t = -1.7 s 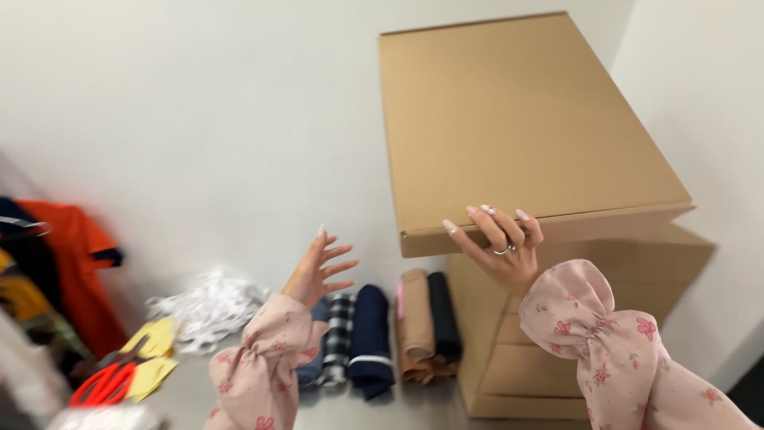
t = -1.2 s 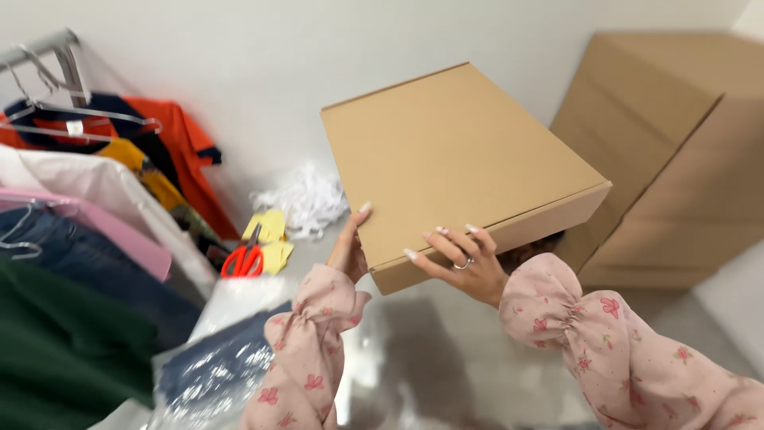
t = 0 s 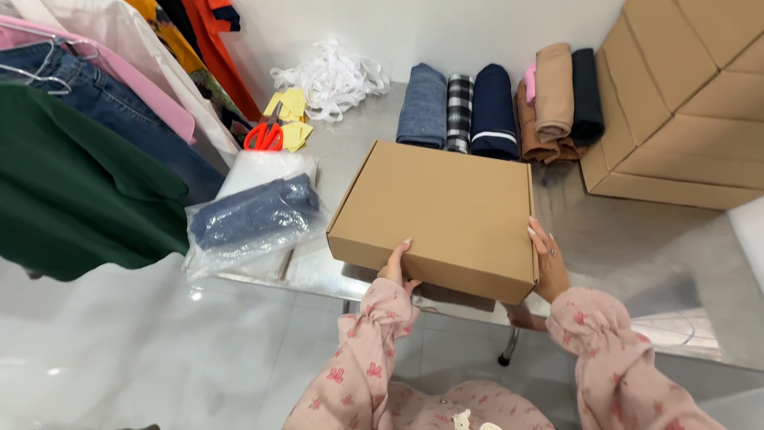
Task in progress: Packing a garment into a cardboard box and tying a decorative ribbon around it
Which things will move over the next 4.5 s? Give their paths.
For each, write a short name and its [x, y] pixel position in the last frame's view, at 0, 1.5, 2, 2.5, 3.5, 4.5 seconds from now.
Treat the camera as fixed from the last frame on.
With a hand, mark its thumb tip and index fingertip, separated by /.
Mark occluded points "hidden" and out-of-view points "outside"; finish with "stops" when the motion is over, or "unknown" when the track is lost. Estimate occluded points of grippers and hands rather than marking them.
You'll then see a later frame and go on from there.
brown cardboard mailer box: [437, 217] [456, 221] [461, 191] [463, 170] [462, 152] [462, 152]
left hand: [412, 238]/[391, 264] [380, 234]/[366, 233] [383, 121]/[363, 120] [386, 93]/[378, 92] [336, 223]/[338, 223] [209, 231]/[203, 245]
right hand: [515, 263]/[531, 230] [610, 214]/[619, 202] [600, 140]/[656, 98] [574, 111]/[582, 105] [507, 198]/[508, 193] [309, 191]/[329, 187]

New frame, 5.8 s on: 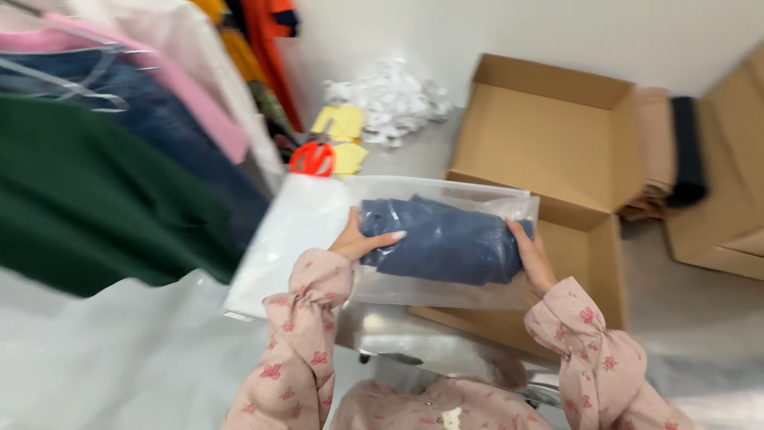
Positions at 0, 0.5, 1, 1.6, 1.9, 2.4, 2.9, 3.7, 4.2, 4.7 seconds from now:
brown cardboard mailer box: [543, 191] [543, 191] [543, 191] [543, 191] [543, 191] [536, 206] [566, 199] [553, 293] [551, 312] [534, 313]
rolled blue garment in clear plastic bag: [442, 241] [496, 244] [494, 249] [489, 245] [485, 259] [485, 259] [485, 259] [485, 259] hidden hidden
left hand: [413, 232]/[364, 203] [485, 199]/[454, 200] [469, 185]/[459, 202] [464, 185]/[460, 203] [469, 160]/[457, 155] [478, 141]/[463, 155] [477, 153]/[460, 150] [456, 229]/[444, 209] [437, 274]/[431, 238] [432, 310]/[422, 264]
right hand: [502, 213]/[512, 216] [567, 228]/[583, 240] [573, 212]/[585, 228] [585, 212]/[589, 221] [611, 227]/[631, 207] [604, 253]/[609, 251] [660, 226]/[684, 217] [716, 312]/[739, 279] [732, 417]/outside outside/[687, 393]

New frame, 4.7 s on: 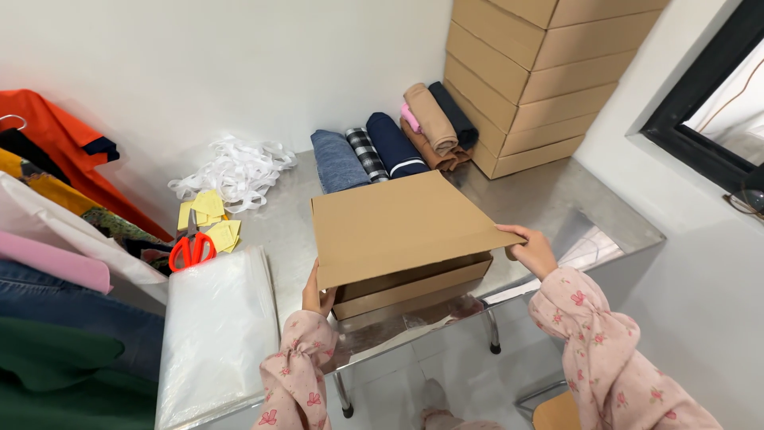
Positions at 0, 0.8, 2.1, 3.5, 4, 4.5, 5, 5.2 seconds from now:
brown cardboard mailer box: [403, 239] [402, 245] [402, 250] [392, 228] [402, 226] stops
left hand: [341, 280]/[317, 253] [325, 288]/[325, 274] [344, 281]/[324, 282] [370, 298]/[369, 259] [345, 280]/[334, 277] [252, 252]/[260, 253] [198, 211]/[206, 214] [202, 203]/[210, 206]
right hand: [511, 249]/[500, 229] [502, 263]/[496, 252] [459, 255]/[478, 245] [464, 273]/[440, 236] [403, 235]/[392, 224] [298, 219]/[296, 219] [236, 184]/[241, 183] [233, 169]/[232, 165]

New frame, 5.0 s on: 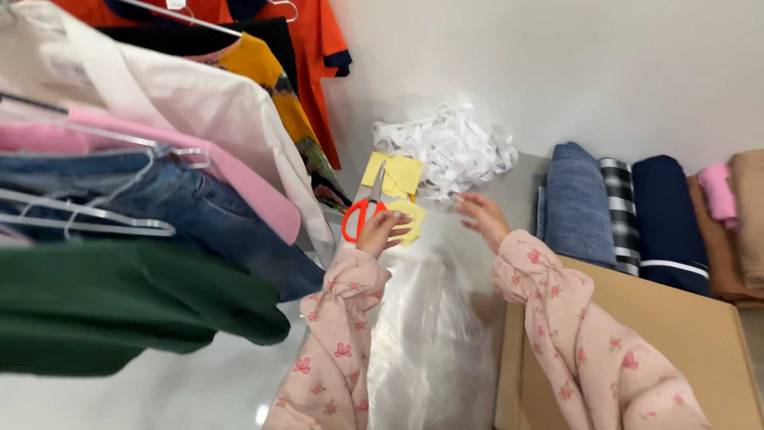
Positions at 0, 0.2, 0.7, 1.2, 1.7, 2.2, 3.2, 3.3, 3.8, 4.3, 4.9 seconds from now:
length of white ribbon: hidden hidden hidden hidden [471, 208] [481, 237] [522, 325] [531, 330] outside outside outside
left hand: [400, 213]/[404, 215] [404, 196]/[408, 201] [446, 153]/[457, 178] [451, 179]/[451, 181] [452, 150]/[466, 165] [476, 172]/[477, 176] [438, 270]/[447, 282] [474, 296]/[461, 291] outside/[622, 377] outside outside
right hand: [457, 201]/[458, 195] [456, 171]/[455, 161] [477, 159]/[472, 156] [448, 158]/[444, 152] [486, 220]/[486, 225] [532, 232]/[515, 230] [581, 273]/[571, 293] [596, 316]/[584, 324] outside/[724, 408] [744, 415]/[735, 395] outside

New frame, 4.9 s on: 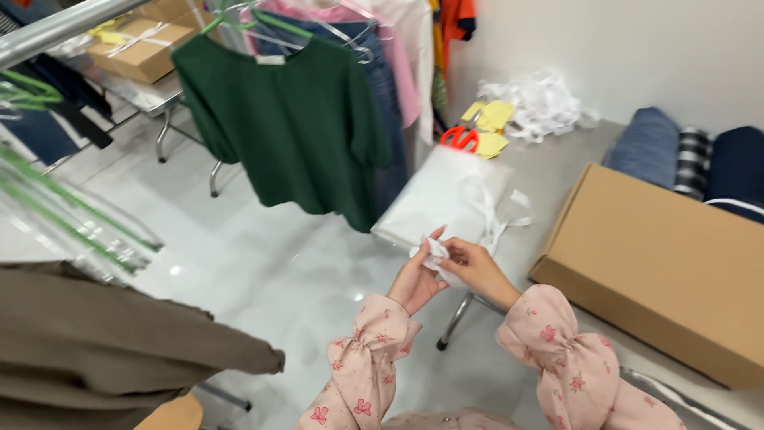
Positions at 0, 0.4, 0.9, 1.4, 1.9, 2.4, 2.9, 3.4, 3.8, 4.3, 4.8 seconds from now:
length of white ribbon: [442, 257] [408, 299] [435, 306] [441, 315] [436, 346] [435, 358] [420, 306] [404, 308] [404, 327] [381, 338] [353, 351]
left hand: [426, 238]/[442, 228] [415, 308]/[413, 301] [415, 304]/[418, 301] [324, 342]/[339, 324] [319, 306]/[320, 290] [379, 288]/[378, 278] [425, 319]/[435, 324] [406, 316]/[406, 317] [418, 332]/[419, 339] [367, 346]/[368, 347] [360, 346]/[363, 354]
right hand: [437, 262]/[433, 250] [402, 322]/[399, 294] [440, 323]/[434, 319] [518, 286]/[516, 286] [509, 269]/[511, 249] [460, 292]/[451, 260] [427, 278]/[424, 256] [431, 284]/[438, 267] [388, 312]/[378, 324] [396, 346]/[397, 341] [354, 364]/[340, 327]

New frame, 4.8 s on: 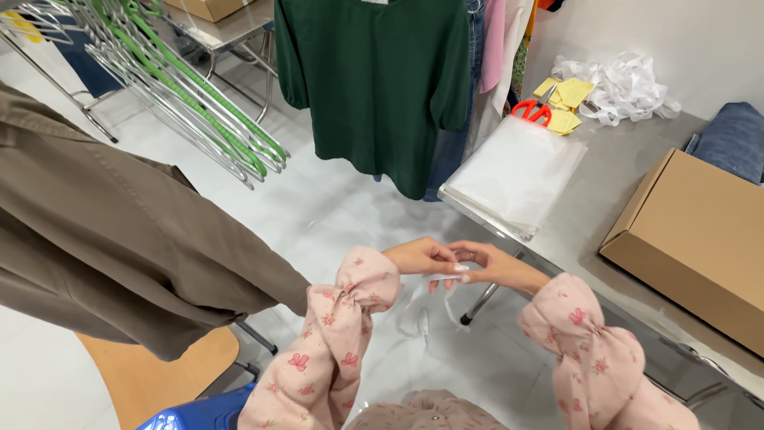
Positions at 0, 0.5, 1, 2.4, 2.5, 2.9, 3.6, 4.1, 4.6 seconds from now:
length of white ribbon: [451, 275] [434, 274] [456, 270] [448, 256] [448, 258] [454, 261] [539, 232] [657, 286] outside
left hand: [460, 270]/[460, 279] [443, 277]/[445, 283] [424, 262]/[421, 270] [411, 251]/[409, 257] [409, 254]/[410, 257] [400, 259]/[402, 259] [456, 207]/[467, 184] [578, 240]/[595, 237] [682, 264]/[668, 268]
right hand: [455, 284]/[436, 254] [454, 294]/[444, 268] [485, 290]/[483, 288] [492, 267]/[495, 278] [491, 271]/[493, 282] [504, 270]/[504, 269] [638, 265]/[628, 239] outside/[735, 318] outside

